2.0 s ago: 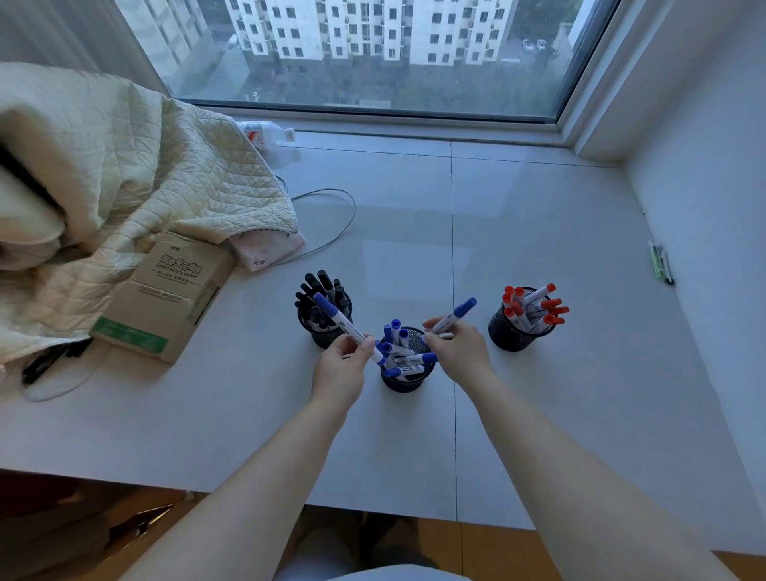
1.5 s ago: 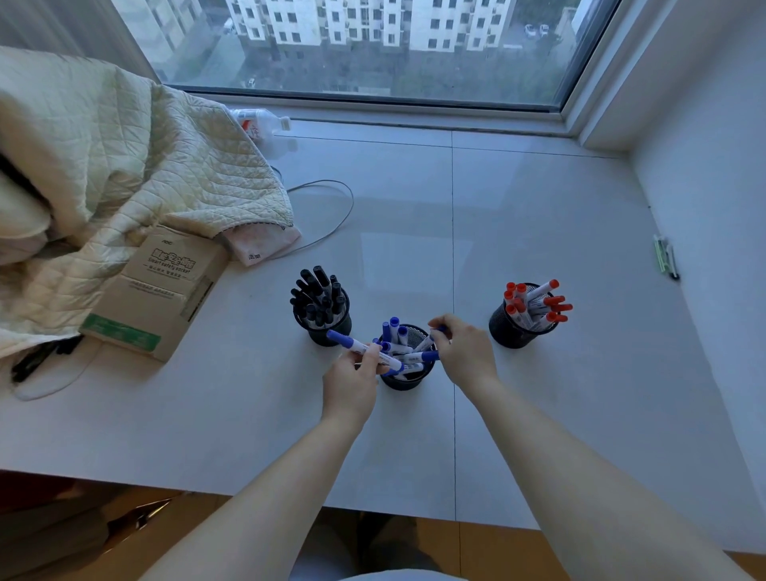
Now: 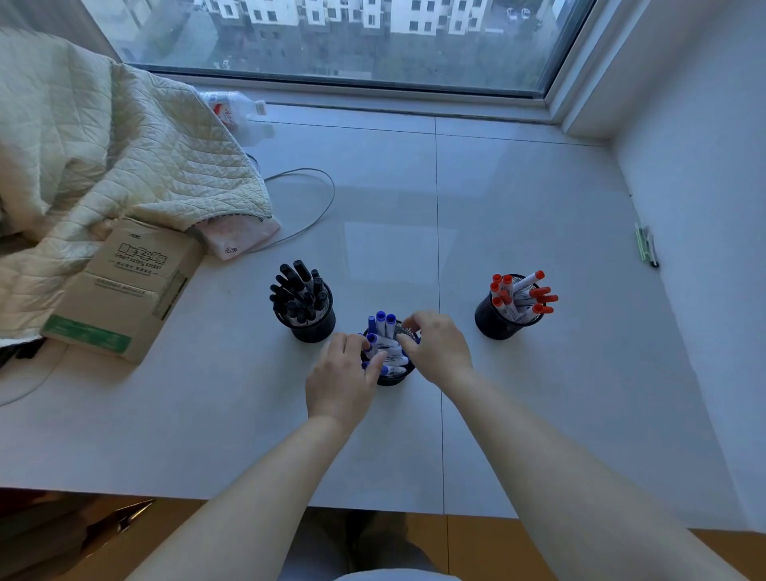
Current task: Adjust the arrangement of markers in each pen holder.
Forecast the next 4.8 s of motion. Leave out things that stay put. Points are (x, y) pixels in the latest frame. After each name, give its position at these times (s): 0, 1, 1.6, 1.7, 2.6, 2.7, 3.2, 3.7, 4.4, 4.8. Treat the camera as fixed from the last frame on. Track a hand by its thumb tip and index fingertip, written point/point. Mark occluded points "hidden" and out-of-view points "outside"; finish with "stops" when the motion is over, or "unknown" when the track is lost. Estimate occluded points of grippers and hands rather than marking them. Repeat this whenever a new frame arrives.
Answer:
blue-capped white marker: hidden (352, 313) (365, 288) (371, 281) (325, 315) (327, 318) (368, 343) (385, 357) (394, 360) (392, 360)
blue-capped white marker: hidden (422, 302) (470, 272) (476, 279) (392, 327) (389, 328) (395, 334) (412, 326) (446, 287) (466, 297)
left hand: (379, 350)/(363, 346) (334, 291)/(330, 294) (340, 301)/(344, 302) (352, 303)/(358, 302) (359, 322)/(353, 319) (359, 326)/(352, 322) (376, 346)/(375, 341) (389, 353)/(384, 353) (382, 351)/(386, 348) (387, 356)/(378, 343)
right hand: (401, 330)/(405, 323) (426, 272)/(433, 279) (456, 281)/(449, 280) (444, 284)/(444, 278) (403, 320)/(400, 313) (401, 319)/(397, 311) (416, 329)/(411, 321) (418, 320)/(415, 317) (473, 302)/(468, 302) (429, 311)/(440, 299)

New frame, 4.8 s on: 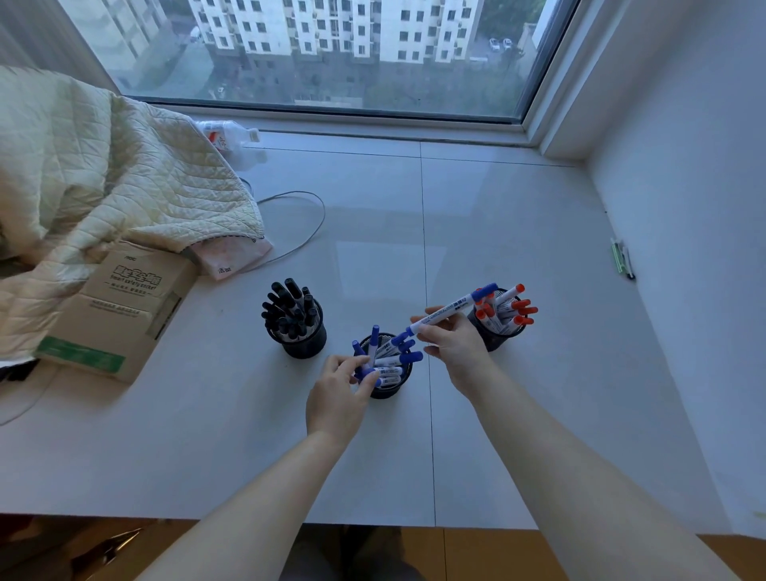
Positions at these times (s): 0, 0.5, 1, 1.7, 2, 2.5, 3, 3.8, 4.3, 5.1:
black mesh holder of blue markers: (383, 367) (381, 364) (382, 364) (382, 359) (381, 359) (389, 345) (379, 320) stops
black mesh holder of red markers: (497, 317) (497, 317) (497, 317) (497, 317) (497, 317) (489, 312) (490, 319) (430, 379) (429, 394) (429, 394)
blue-capped white marker: (449, 310) (408, 325) (400, 327) (390, 339) hidden hidden hidden hidden hidden hidden
red-capped white marker: hidden hidden hidden hidden hidden hidden hidden hidden (410, 384) (385, 361)
left hand: (375, 369)/(367, 357) (390, 388)/(350, 342) (392, 380)/(358, 343) (394, 377)/(363, 342) (397, 378)/(363, 340) (404, 365)/(365, 327) (394, 337)/(357, 302) (404, 394)/(400, 386) (410, 384)/(407, 387) (362, 341)/(359, 348)
right hand: (415, 325)/(424, 313) (398, 335)/(403, 323) (395, 330)/(406, 310) (392, 331)/(392, 320) (397, 341)/(387, 322) (464, 317)/(481, 286) (483, 332)/(486, 288) (413, 405)/(427, 345) (423, 372)/(421, 362) (501, 330)/(497, 336)

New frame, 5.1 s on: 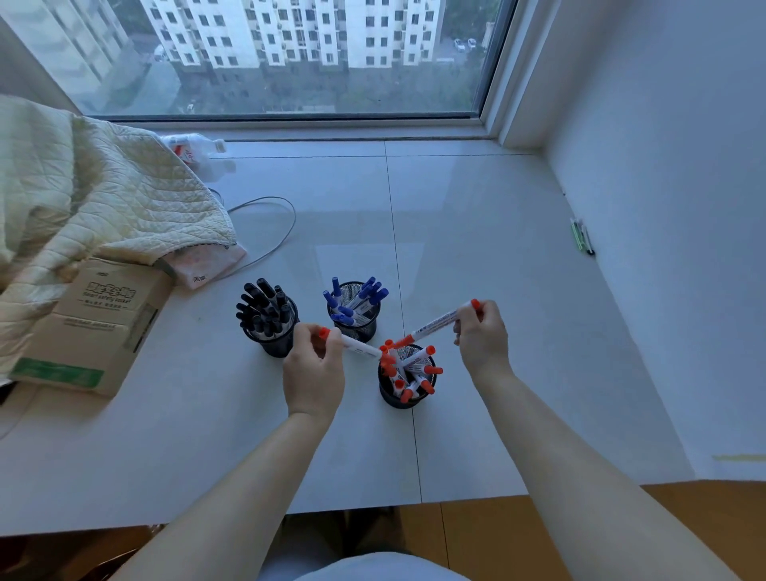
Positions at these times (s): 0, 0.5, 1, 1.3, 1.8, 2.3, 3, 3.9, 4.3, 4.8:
red-capped white marker: (356, 345) (364, 329) (323, 350) (336, 354) (346, 361) (383, 371) (396, 385) hidden hidden hidden
red-capped white marker: (437, 325) (476, 322) (447, 341) (431, 355) (414, 371) (418, 375) hidden hidden hidden hidden
red-capped white marker: hidden hidden hidden hidden hidden hidden (391, 360) (384, 356) (360, 336) (333, 300)
red-capped white marker: hidden hidden hidden hidden hidden (415, 357) (415, 357) (426, 342) (455, 319) (487, 315)
left hand: (332, 329)/(330, 335) (340, 355)/(349, 349) (366, 356)/(365, 359) (370, 357)/(371, 359) (376, 363)/(378, 360) (381, 363)/(383, 361) (397, 375)/(387, 375) (381, 338)/(374, 342) (336, 319)/(334, 325) (348, 324)/(353, 311)
right hand: (463, 307)/(460, 313) (449, 331)/(450, 325) (421, 357)/(422, 352) (426, 362)/(421, 354) (418, 359)/(417, 356) (429, 371)/(427, 365) (432, 362)/(439, 351) (436, 328)/(438, 330) (485, 312)/(485, 317) (444, 328)/(448, 320)

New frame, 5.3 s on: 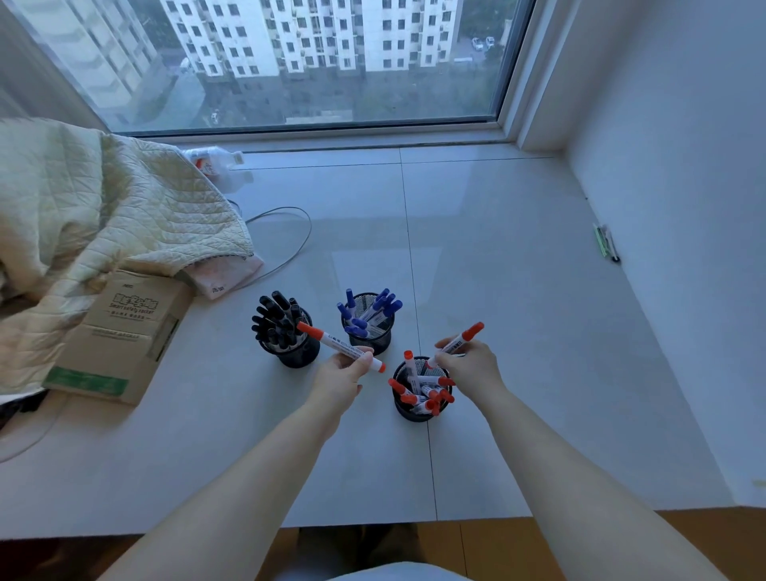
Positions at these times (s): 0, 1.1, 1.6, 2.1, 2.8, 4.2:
red-capped white marker: (341, 346) (392, 374) (402, 377) hidden hidden hidden
red-capped white marker: (456, 344) (428, 374) (428, 366) (428, 366) hidden hidden
red-capped white marker: hidden hidden (408, 368) (409, 371) (383, 339) (356, 374)
red-capped white marker: hidden hidden hidden (432, 395) (466, 349) (434, 378)
left hand: (368, 351)/(373, 348) (397, 374)/(397, 372) (402, 370)/(395, 350) (409, 360)/(401, 357) (361, 318)/(359, 332) (376, 385)/(371, 377)
right hand: (435, 358)/(433, 347) (439, 364)/(434, 359) (422, 400)/(421, 389) (427, 393)/(427, 384) (475, 320)/(479, 342) (437, 385)/(440, 385)

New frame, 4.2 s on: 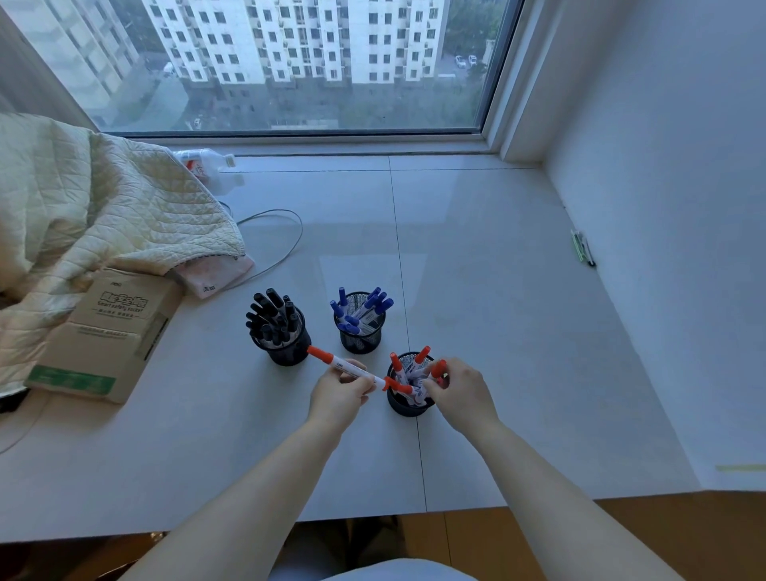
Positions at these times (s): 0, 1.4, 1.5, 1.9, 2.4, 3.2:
black mesh holder of red markers: (412, 386) (412, 386) (412, 386) (412, 386) (413, 380) (431, 330)
red-capped white marker: (349, 368) (400, 393) (400, 394) (408, 392) hidden hidden
red-capped white marker: (425, 371) (429, 388) (429, 388) (430, 390) hidden hidden
left hand: (369, 378)/(365, 371) (407, 390)/(407, 386) (406, 391)/(406, 388) (401, 377)/(400, 387) (373, 389)/(363, 373) (373, 419)/(356, 368)
right hand: (428, 378)/(430, 378) (432, 389)/(428, 384) (431, 389)/(427, 384) (429, 393)/(430, 387) (411, 400)/(408, 341) (419, 341)/(436, 299)

